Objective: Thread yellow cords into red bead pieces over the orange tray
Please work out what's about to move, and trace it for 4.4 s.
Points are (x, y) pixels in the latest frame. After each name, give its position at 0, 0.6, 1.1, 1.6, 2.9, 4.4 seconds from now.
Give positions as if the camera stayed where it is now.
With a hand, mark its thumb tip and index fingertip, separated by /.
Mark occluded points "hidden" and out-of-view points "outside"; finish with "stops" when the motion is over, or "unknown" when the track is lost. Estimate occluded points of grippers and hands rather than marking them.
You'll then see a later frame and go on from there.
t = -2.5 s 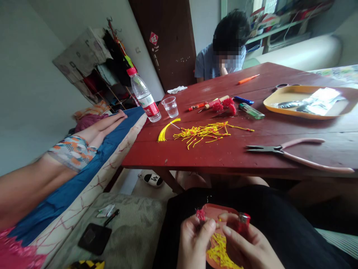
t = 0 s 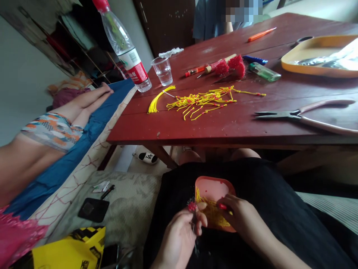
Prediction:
red lighter: (224, 207) (248, 196) (244, 217) (231, 226) (234, 209) (237, 226)
bunch of red beads on thin wires: (192, 207) (197, 204) (196, 205) (195, 208) (206, 215) (204, 222)
small orange tray of yellow cords: (215, 203) (224, 208) (227, 214) (226, 210) stops
left hand: (194, 213)/(204, 207) (198, 210)/(200, 198) (202, 211)/(203, 204) (201, 225)/(205, 212) (219, 222)/(217, 219) (215, 222)/(210, 233)
right hand: (224, 207)/(218, 211) (242, 197)/(235, 194) (243, 215)/(233, 218) (224, 221)/(215, 226) (214, 219)/(216, 223) (217, 228)/(220, 237)

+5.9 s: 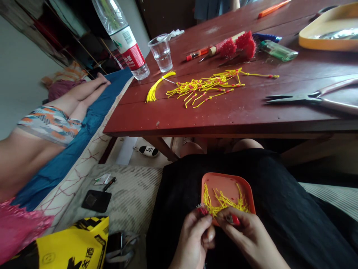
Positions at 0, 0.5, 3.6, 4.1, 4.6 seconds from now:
red lighter: (233, 220) (232, 221) hidden hidden (257, 244)
bunch of red beads on thin wires: (202, 211) (202, 214) (209, 231) stops
short yellow cord: (214, 217) (215, 217) (230, 244) (230, 245) (229, 242)
left hand: (210, 214)/(209, 214) (215, 213)/(206, 223) (226, 240)/(224, 247) (224, 233)/(224, 246) (224, 234)/(219, 242)

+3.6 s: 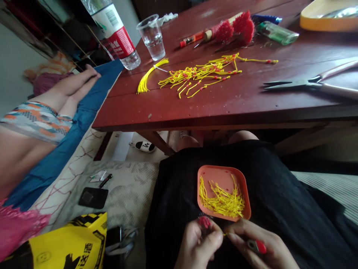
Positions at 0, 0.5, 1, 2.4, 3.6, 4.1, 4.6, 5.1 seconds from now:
red lighter: hidden hidden (250, 232) (225, 220) stops
bunch of red beads on thin wires: (204, 223) (206, 223) (205, 221) (198, 214) stops
short yellow cord: (225, 234) (224, 235) (223, 232) (215, 218) stops
left hand: (221, 230)/(219, 237) (219, 224)/(219, 236) (218, 225)/(214, 232) (208, 215)/(211, 226) stops

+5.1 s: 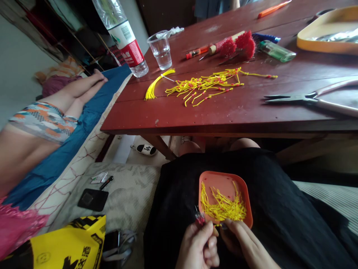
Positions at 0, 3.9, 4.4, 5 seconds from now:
red lighter: (224, 226) (241, 218) (240, 226) (240, 232)
bunch of red beads on thin wires: (201, 220) (215, 207) (215, 220) (216, 225)
short yellow cord: (218, 225) (232, 221) hidden hidden
left hand: (210, 220)/(213, 232) (227, 210)/(234, 212) (232, 229)/(234, 233) (231, 237)/(230, 240)
right hand: (228, 220)/(224, 236) (242, 242)/(235, 230) (231, 238)/(235, 230) (228, 247)/(233, 234)

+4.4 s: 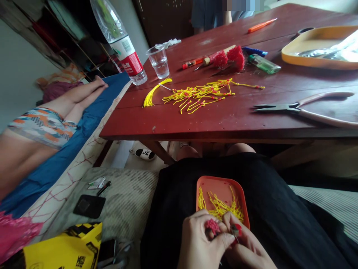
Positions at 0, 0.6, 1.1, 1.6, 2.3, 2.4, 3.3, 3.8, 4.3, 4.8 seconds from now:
red lighter: (236, 232) (236, 238) (235, 234) (219, 202) (245, 206) (242, 214) (235, 218) (223, 244) (228, 243) (233, 229)
bunch of red beads on thin wires: (211, 226) (212, 232) (209, 226) (196, 210) (199, 211) (199, 212) (206, 223) (206, 218) (200, 215) (197, 212)
short yellow cord: hidden hidden hidden hidden (223, 212) (219, 216) (215, 219) (214, 225) (215, 223) (216, 218)
left hand: (229, 235)/(230, 239) (227, 243)/(226, 247) (225, 240)/(224, 236) (204, 213)/(202, 220) (206, 214)/(206, 217) (206, 215)/(206, 217) (212, 225)/(211, 226) (212, 223)/(211, 215) (210, 217)/(212, 215) (205, 214)/(205, 216)
right hand: (227, 244)/(231, 236) (224, 254)/(229, 240) (227, 245)/(234, 238) (221, 202)/(217, 205) (225, 208)/(224, 212) (224, 216)/(222, 224) (216, 220)/(216, 228) (223, 230)/(215, 228) (229, 227)/(218, 227) (232, 223)/(223, 215)

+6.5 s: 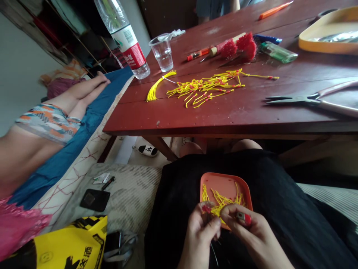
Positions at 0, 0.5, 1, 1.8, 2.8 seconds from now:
red lighter: (244, 219) (249, 210) (240, 209) (241, 218) (244, 222)
short yellow cord: (221, 219) (225, 211) (221, 216) (217, 220) (218, 222)
left hand: (220, 216)/(216, 209) (218, 212)/(216, 220) (218, 213)/(217, 222) (213, 213)/(212, 216) (214, 221)/(207, 223)
right hand: (221, 219)/(225, 226) (233, 211)/(228, 205) (224, 215)/(224, 206) (222, 221)/(229, 239) (221, 226)/(226, 235)

